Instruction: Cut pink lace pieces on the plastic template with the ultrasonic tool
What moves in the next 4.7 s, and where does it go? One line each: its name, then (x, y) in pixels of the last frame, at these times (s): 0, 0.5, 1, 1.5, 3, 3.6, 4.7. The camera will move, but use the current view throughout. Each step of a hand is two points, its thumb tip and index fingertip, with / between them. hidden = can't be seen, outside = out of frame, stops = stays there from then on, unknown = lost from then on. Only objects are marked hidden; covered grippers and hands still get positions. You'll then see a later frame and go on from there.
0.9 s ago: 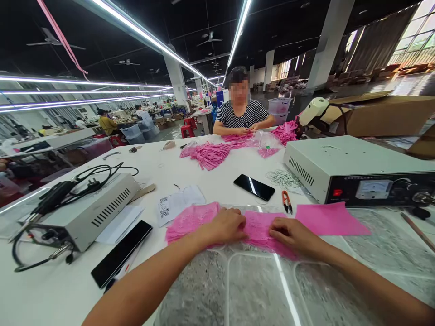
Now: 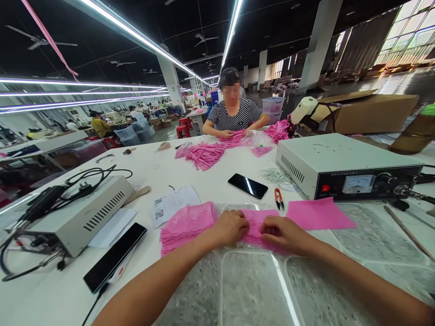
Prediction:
pink lace piece: (256, 225) (258, 226) (253, 253) (241, 281) stops
pink lace piece: hidden hidden hidden hidden (264, 210) (328, 298) (322, 307)
plain pink mesh piece: (317, 215) (317, 215) (317, 215) (317, 215) (317, 215) (317, 215) (323, 207)
left hand: (249, 231)/(248, 228) (253, 231)/(248, 222) (222, 259)/(230, 255) (221, 256)/(226, 257) (268, 221)/(262, 221) (300, 311)/(314, 305) (304, 228)/(298, 214)
right hand: (263, 236)/(264, 237) (258, 227)/(266, 232) (275, 270)/(263, 277) (240, 236)/(241, 237) (271, 204)/(277, 210) (395, 305)/outside (301, 217)/(301, 215)

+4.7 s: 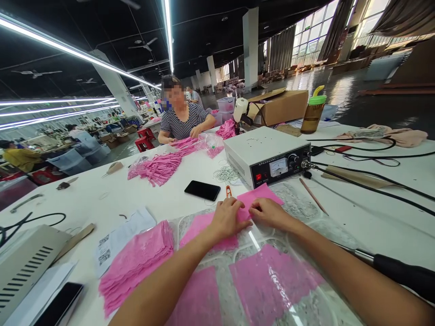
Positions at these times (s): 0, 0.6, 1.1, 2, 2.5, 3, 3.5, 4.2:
plain pink mesh piece: (258, 198) (259, 198) (259, 198) (206, 253) (186, 289) (183, 304) (202, 264) (202, 264)
plain pink mesh piece: hidden hidden hidden hidden hidden hidden (196, 304) (272, 273)
left hand: (249, 222)/(243, 210) (245, 214)/(243, 208) (244, 213)/(244, 209) (183, 274)/(190, 277) (151, 319)/(161, 325) outside (151, 322)/outside (253, 311)/(258, 296)
right hand: (247, 212)/(248, 208) (246, 210)/(248, 206) (246, 209)/(248, 205) (227, 270)/(223, 263) (218, 284)/(221, 294) (219, 314)/outside outside/(205, 325) (286, 265)/(290, 274)

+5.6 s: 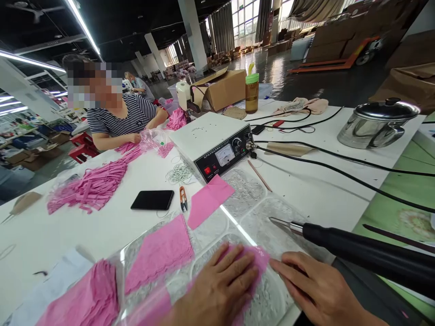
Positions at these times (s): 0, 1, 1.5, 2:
plain pink mesh piece: (246, 270) (243, 280) stops
black handheld ultrasonic cutter: (367, 253) (367, 253) (355, 237) (347, 255)

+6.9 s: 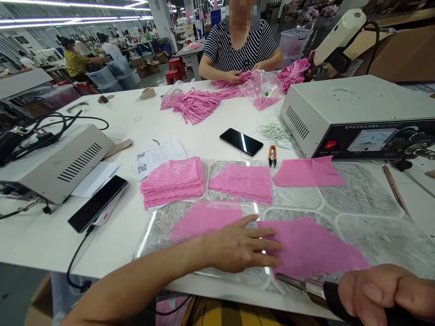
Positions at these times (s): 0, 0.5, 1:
left hand: (264, 261)/(276, 263) (253, 248)/(272, 255) (218, 237)/(230, 234)

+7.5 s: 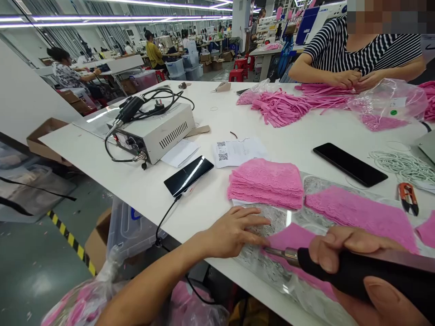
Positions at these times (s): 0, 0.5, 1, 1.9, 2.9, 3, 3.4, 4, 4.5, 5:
black handheld ultrasonic cutter: (360, 273) (352, 270) (414, 253) outside (402, 246) (400, 246) (387, 247) (370, 253) (369, 254) outside
left hand: (245, 234)/(267, 246) (244, 235)/(266, 246) (251, 238)/(273, 243) (286, 256)/(294, 254) (263, 263)/(273, 256) (262, 263)/(272, 256) (260, 265)/(270, 258) (261, 266)/(271, 258) (261, 265)/(271, 258) (280, 255)/(290, 253)
right hand: (370, 274)/(354, 253) (365, 272)/(352, 254) (409, 237)/(406, 232) (392, 219)/(401, 222) (388, 229)/(388, 227) (389, 231)/(387, 228) (373, 231)/(370, 234) (343, 237)/(348, 240) (338, 238)/(341, 244) outside

